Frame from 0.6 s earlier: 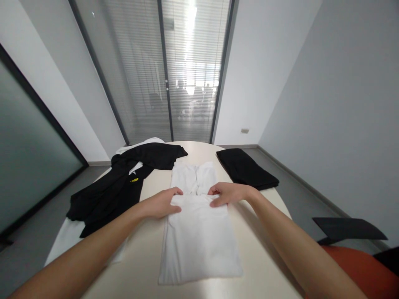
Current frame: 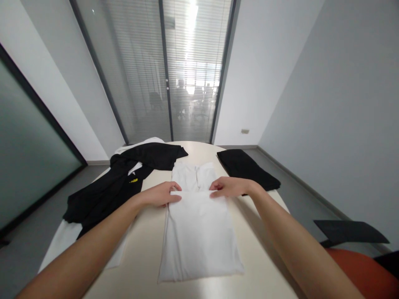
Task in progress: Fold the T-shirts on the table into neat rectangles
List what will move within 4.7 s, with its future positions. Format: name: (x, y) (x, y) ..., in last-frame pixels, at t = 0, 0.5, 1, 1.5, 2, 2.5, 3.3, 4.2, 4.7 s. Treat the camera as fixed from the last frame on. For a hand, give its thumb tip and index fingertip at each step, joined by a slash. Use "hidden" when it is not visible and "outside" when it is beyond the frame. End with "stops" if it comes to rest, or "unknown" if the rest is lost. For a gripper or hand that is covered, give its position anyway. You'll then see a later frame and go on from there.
white T-shirt: (199, 213) (197, 213) (198, 211) (197, 212) (197, 212) (197, 212) (198, 211) (199, 210) (200, 195)
left hand: (181, 199)/(181, 193) (180, 164)/(184, 163) (186, 163)/(189, 161) (187, 163)/(189, 163) (179, 164)/(182, 160) (179, 164)/(180, 158) (184, 167)/(185, 165) (181, 203)/(180, 199) (186, 161)/(185, 157)
right hand: (213, 196)/(211, 196) (203, 167)/(198, 166) (204, 166)/(200, 164) (188, 169)/(193, 170) (190, 172)/(193, 172) (189, 183)/(191, 174) (193, 188)/(194, 185) (213, 199)/(211, 195) (210, 163)/(207, 157)

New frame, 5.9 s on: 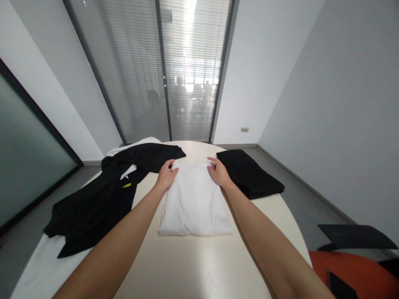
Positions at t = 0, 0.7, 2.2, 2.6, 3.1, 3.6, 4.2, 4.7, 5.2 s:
white T-shirt: (195, 196) (194, 197) (193, 194) (192, 198) (192, 202) (191, 215) stops
left hand: (177, 167)/(175, 159) (173, 187)/(177, 178) (162, 224)/(160, 215) (168, 218)/(163, 211) (166, 228)/(162, 216) (153, 267)/(152, 239) (166, 203)/(163, 208) (165, 199)/(161, 198) (163, 198)/(161, 196)
right hand: (209, 166)/(207, 158) (206, 186)/(209, 182) (232, 230)/(227, 219) (224, 222)/(222, 213) (231, 238)/(227, 218) (243, 261)/(232, 235) (214, 197)/(219, 201) (214, 194)/(218, 198) (215, 194)/(217, 195)

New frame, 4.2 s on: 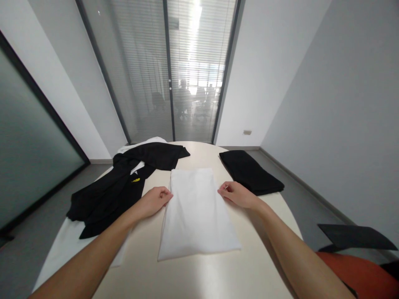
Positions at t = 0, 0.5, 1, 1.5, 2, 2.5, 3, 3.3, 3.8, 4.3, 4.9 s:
white T-shirt: (196, 209) (196, 209) (196, 208) (196, 208) (196, 208) (196, 209) (196, 208) (195, 209) (195, 209) (196, 200) (198, 211)
left hand: (173, 195)/(170, 200) (172, 191)/(169, 191) (170, 191)/(168, 189) (172, 195)/(168, 192) (171, 201)/(168, 197) (172, 207)/(167, 200) (171, 194)/(168, 187) (173, 179)/(168, 175) (175, 176)/(172, 175) (179, 162)/(176, 161) (175, 205)/(177, 195)
right hand: (217, 192)/(221, 195) (217, 189)/(220, 193) (217, 189)/(220, 190) (218, 190)/(221, 189) (222, 198)/(222, 192) (222, 204)/(223, 197) (216, 193)/(217, 192) (210, 175)/(214, 177) (208, 173)/(212, 174) (209, 162)/(209, 158) (230, 214)/(212, 199)

